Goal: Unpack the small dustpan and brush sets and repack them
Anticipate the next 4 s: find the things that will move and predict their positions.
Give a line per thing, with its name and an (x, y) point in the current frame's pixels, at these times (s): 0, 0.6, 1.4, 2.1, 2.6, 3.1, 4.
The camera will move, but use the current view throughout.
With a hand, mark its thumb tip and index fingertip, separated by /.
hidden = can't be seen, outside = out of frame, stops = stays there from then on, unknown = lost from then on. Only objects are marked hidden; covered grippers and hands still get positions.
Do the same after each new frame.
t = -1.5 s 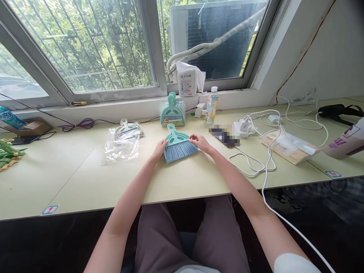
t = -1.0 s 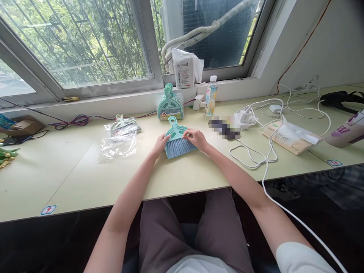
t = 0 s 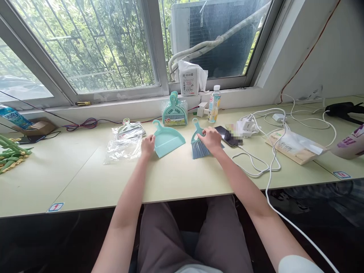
mint green dustpan: (168, 140) (169, 144) (186, 146) (196, 155) (196, 153) (195, 152) (190, 144)
mint brush with blue bristles: (199, 142) (203, 145) (207, 148) (198, 153) (197, 151) (196, 152) (190, 143)
left hand: (155, 135)/(157, 140) (153, 138)/(154, 141) (174, 145)/(172, 150) (184, 153)/(184, 148) (177, 150)/(183, 146) (176, 149)/(181, 148) (183, 142)/(182, 135)
right hand: (198, 135)/(202, 136) (207, 128)/(207, 131) (203, 142)/(209, 141) (188, 148)/(190, 147) (188, 147)/(189, 147) (186, 150)/(186, 148) (188, 136)/(188, 136)

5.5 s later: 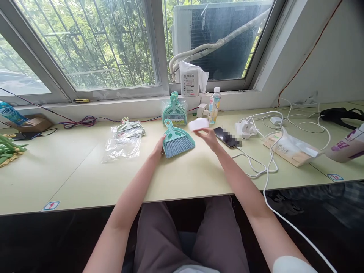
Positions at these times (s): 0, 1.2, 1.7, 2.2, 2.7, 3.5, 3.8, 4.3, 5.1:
mint green dustpan: hidden (176, 136) (176, 137) (177, 138) (174, 134) (177, 134) (177, 133) (185, 131) (181, 139)
mint brush with blue bristles: hidden (175, 135) (175, 136) (176, 137) (173, 133) (175, 133) (176, 131) (184, 129) (179, 138)
colorful label card: (198, 124) (179, 143) (180, 144) (180, 145) (178, 141) (182, 139) (183, 140) (189, 136) (187, 140)
clear plastic bag: (122, 148) (122, 148) (122, 148) (122, 148) (122, 148) (122, 148) (122, 148) (120, 148) (152, 138)
right hand: (197, 131)/(195, 131) (204, 132)/(203, 130) (216, 136)/(230, 127) (217, 136)/(226, 131) unknown

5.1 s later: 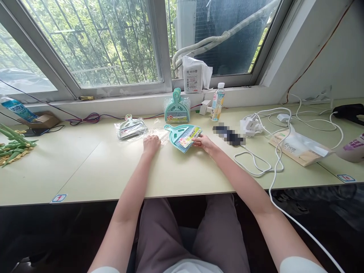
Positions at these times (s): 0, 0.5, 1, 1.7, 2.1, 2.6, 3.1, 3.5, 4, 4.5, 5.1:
mint green dustpan: (183, 136) (183, 138) (185, 137) (182, 129) (186, 126) stops
mint brush with blue bristles: (181, 135) (181, 136) (183, 136) (181, 128) (184, 124) stops
clear plastic bag: (154, 135) (149, 130) (152, 129) (170, 114) (172, 113) (177, 113) (177, 114) (178, 114) (176, 116) (176, 117) (180, 120)
left hand: (160, 140)/(160, 140) (153, 134)/(154, 133) (154, 134)/(155, 133) (159, 126)/(160, 125) (172, 132)/(173, 128) (176, 134)/(182, 133) (181, 138)/(183, 134) (183, 141)/(182, 134) (181, 140)/(181, 134) (182, 140)/(185, 133) (182, 138)/(181, 131)
right hand: (192, 140)/(193, 137) (191, 141)/(191, 137) (192, 141)/(194, 137) (189, 136)/(191, 134) (191, 133)/(194, 132) (190, 133)/(192, 132) (189, 135)/(193, 130) (193, 130)/(194, 130) (190, 135)/(192, 131) (193, 134)/(195, 128) (190, 134)/(193, 130)

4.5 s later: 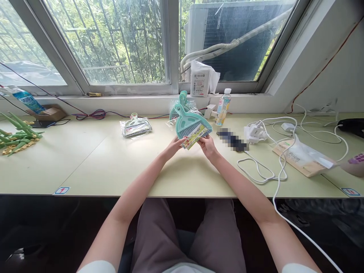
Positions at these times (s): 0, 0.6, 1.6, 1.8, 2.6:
mint green dustpan: (191, 126) (189, 127) (189, 129) (185, 127) (187, 132)
mint brush with blue bristles: (191, 125) (189, 127) (189, 128) (184, 126) (186, 131)
colorful label card: (195, 136) (193, 136) (193, 137) (187, 136) (188, 140)
clear plastic bag: (184, 118) (187, 121) (186, 123) (182, 130) (185, 134)
left hand: (187, 141)/(189, 135) (187, 140)/(186, 132) (184, 140)/(184, 134) (178, 137)/(179, 133) (178, 142)/(184, 139)
right hand: (197, 137)/(199, 131) (195, 136)/(198, 132) (193, 137)/(196, 134) (196, 134)/(195, 137) (201, 134)/(198, 131)

